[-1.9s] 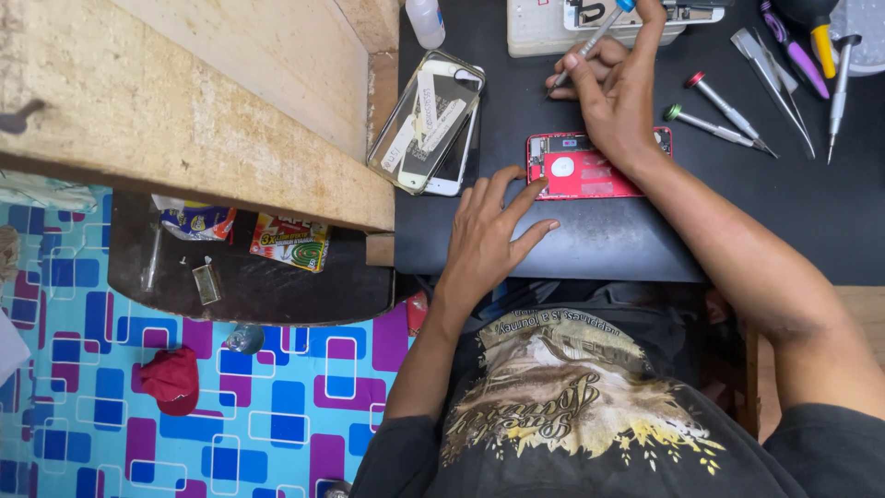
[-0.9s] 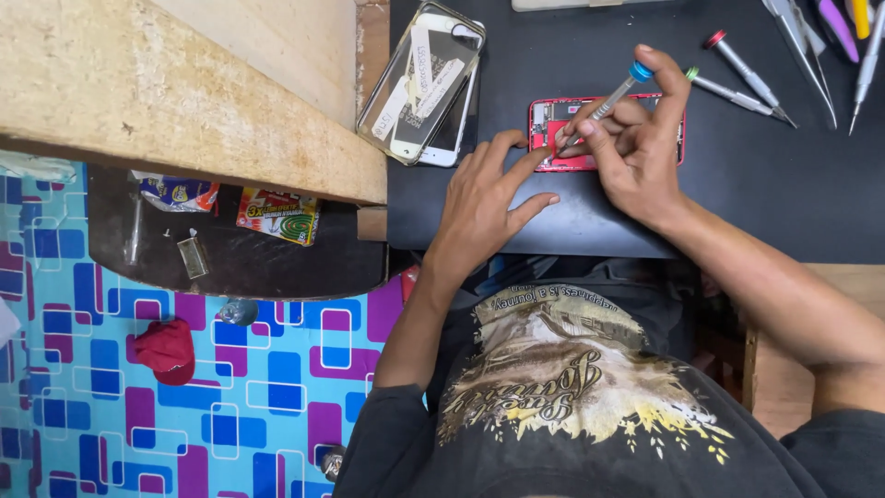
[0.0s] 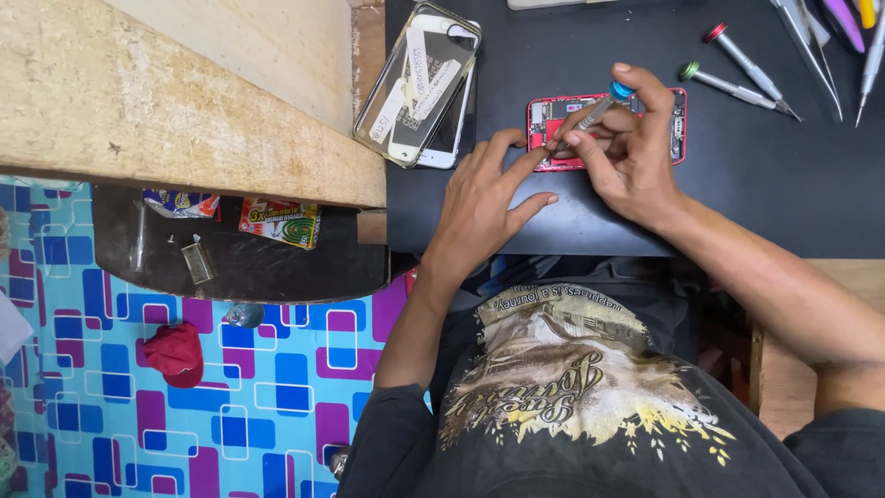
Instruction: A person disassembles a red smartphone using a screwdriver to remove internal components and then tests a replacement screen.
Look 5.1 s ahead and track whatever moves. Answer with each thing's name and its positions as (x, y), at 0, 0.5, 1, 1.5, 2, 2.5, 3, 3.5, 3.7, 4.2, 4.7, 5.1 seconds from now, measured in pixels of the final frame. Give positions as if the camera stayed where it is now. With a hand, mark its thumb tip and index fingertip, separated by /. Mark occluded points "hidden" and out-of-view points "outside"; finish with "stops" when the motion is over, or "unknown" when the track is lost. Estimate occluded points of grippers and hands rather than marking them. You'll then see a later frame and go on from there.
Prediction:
blue-capped screwdriver: (596, 113) (574, 134) (564, 141) (565, 147) (652, 59) (559, 31) (577, 4) (575, 0) (577, 1) outside outside (597, 47)
right hand: (569, 138)/(613, 78) (559, 155)/(580, 101) (551, 160)/(557, 115) (551, 158)/(565, 126) (620, 72)/(714, 22) (561, 13)/(591, 12) outside outside outside outside outside (568, 71)/(617, 2)

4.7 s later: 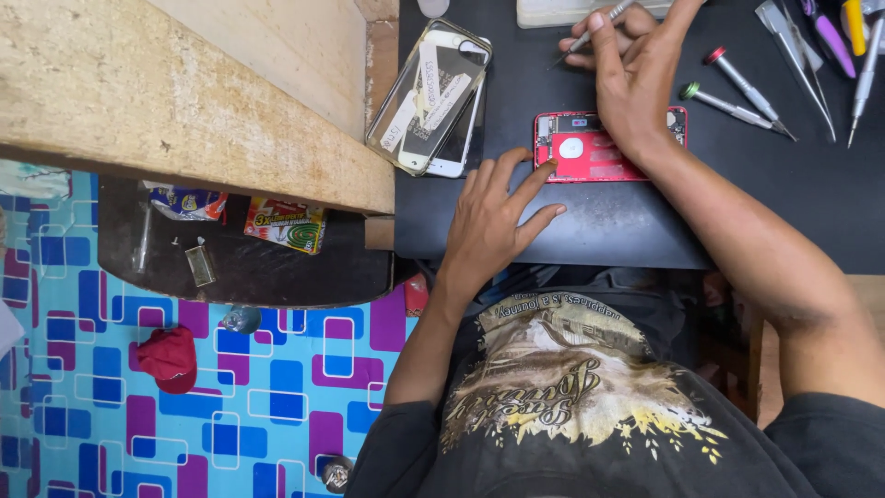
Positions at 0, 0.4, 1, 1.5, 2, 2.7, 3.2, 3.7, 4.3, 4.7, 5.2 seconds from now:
blue-capped screwdriver: (606, 19) (606, 68) (600, 101) (592, 114) (583, 131) (576, 139) (579, 133) (585, 128) (589, 140) (572, 160) (580, 161)
right hand: (597, 12)/outside (578, 89)/(627, 27) (575, 117)/(623, 57) (569, 131)/(611, 72) (569, 148)/(597, 103) (555, 152)/(577, 109) (559, 141)/(587, 105) (564, 145)/(601, 99) (565, 158)/(606, 113) (553, 174)/(568, 137) (554, 171)/(569, 139)

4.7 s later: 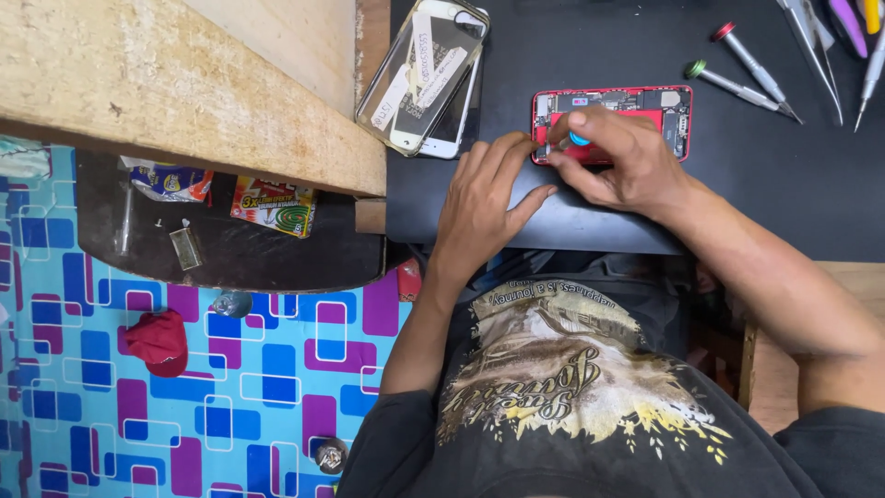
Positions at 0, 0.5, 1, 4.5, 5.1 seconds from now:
blue-capped screwdriver: (571, 140) (580, 140) (626, 82) (779, 60) (779, 60)
left hand: (552, 188)/(539, 146) (551, 187)/(538, 146) (556, 189)/(544, 145) (563, 194)/(549, 151) (584, 148)/(580, 110)
right hand: (551, 155)/(568, 114) (552, 151)/(569, 117) (598, 100)/(660, 21) unknown

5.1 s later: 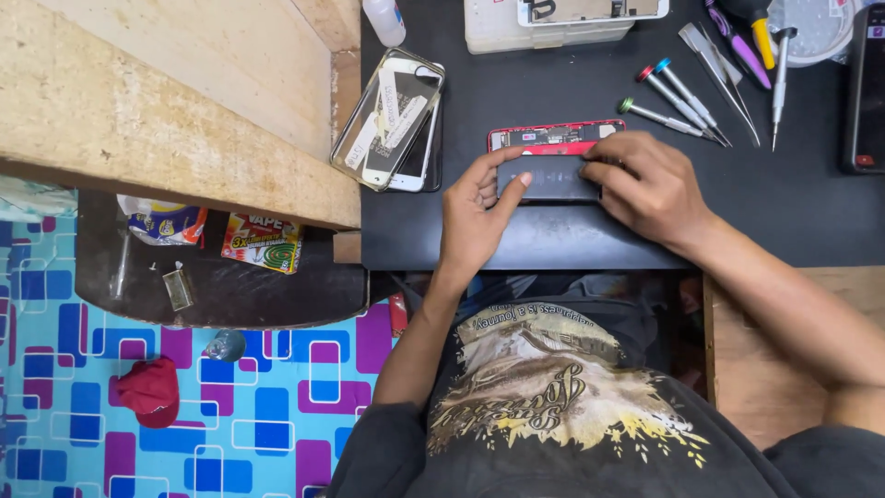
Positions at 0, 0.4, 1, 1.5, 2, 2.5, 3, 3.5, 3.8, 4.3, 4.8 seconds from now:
black phone battery: (549, 178) (563, 164) (566, 157) (568, 138) (566, 151) (566, 160) (567, 153) (567, 156) stops
left hand: (530, 177)/(523, 145) (551, 188)/(538, 147) (548, 181)/(538, 148) (542, 162)/(530, 134) (544, 169)/(533, 144) (543, 181)/(536, 150) stops
right hand: (599, 175)/(586, 174) (607, 161)/(606, 163) (604, 167)/(602, 155) (602, 141)/(596, 128) (593, 145)/(595, 138) (596, 160)/(590, 143) (585, 147)/(592, 137) (578, 154)/(583, 137) (592, 156)/(579, 132) (582, 166)/(585, 144) (568, 177)/(576, 135)

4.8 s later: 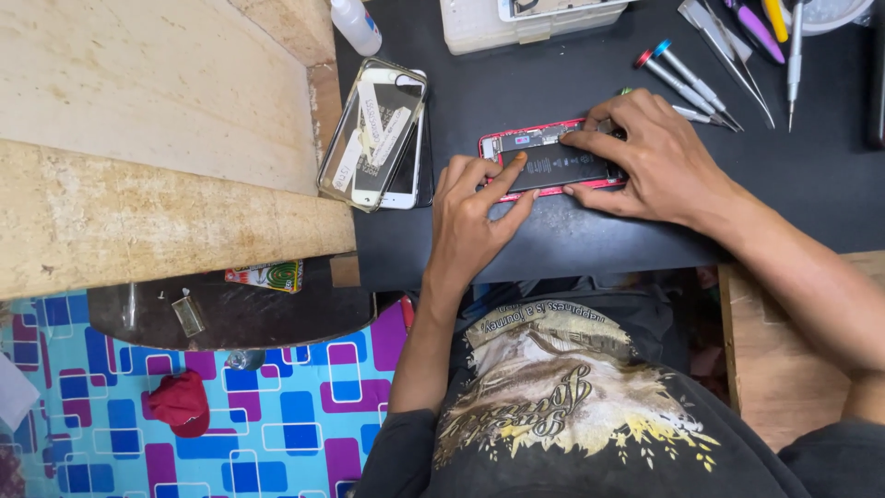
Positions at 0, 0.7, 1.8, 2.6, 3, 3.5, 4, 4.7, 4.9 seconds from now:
blue-capped screwdriver: (696, 83) (696, 83) (696, 83) (696, 83) (680, 59) (712, 34) hidden hidden hidden
white phone screen assembly: (561, 6) (561, 6) (561, 6) (561, 6) (561, 6) (561, 6) outside (570, 119) (561, 104)
green-capped screwdriver: (678, 112) (678, 112) (678, 112) (678, 112) (669, 105) (696, 84) (706, 109) stops
red-capped screwdriver: (683, 90) (683, 90) (683, 90) (683, 90) (660, 63) (696, 54) (687, 80) stops
left hand: (533, 189)/(525, 157) (532, 190)/(525, 163) (522, 195)/(526, 177) (566, 224)/(550, 176) (632, 243)/(610, 168) (637, 252)/(606, 177) (633, 253)/(605, 177) (534, 103)/(490, 27) (533, 88)/(531, 69)
right hand: (565, 184)/(570, 139) (552, 195)/(562, 137) (583, 182)/(583, 153) (594, 196)/(590, 167) (663, 116)/(671, 71) (669, 78)/(685, 31) (632, 14)/outside (614, 132)/(631, 29) (594, 137)/(630, 56)

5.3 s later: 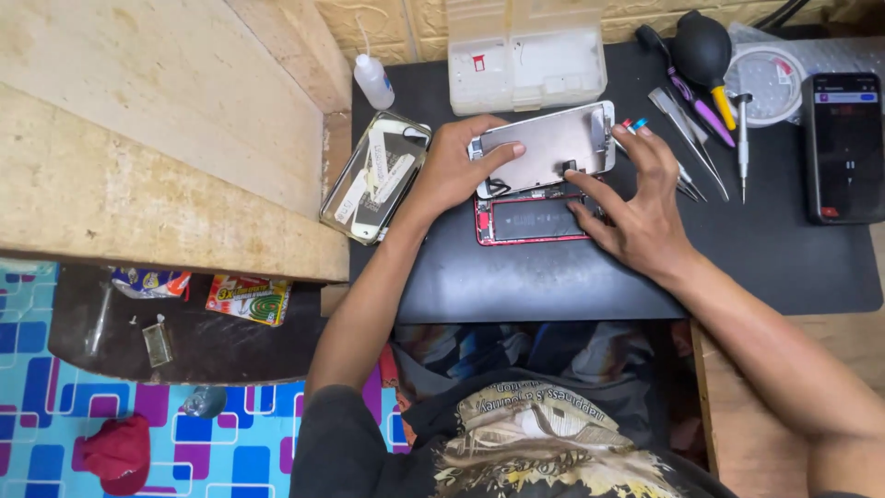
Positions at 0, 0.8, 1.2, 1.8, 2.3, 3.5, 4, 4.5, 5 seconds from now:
right hand: (571, 197)/(571, 171) (573, 197)/(564, 185) (574, 197)/(566, 186) (575, 200)/(560, 192) (577, 200)/(556, 190) (575, 207)/(557, 191) (573, 209)/(555, 188) stops

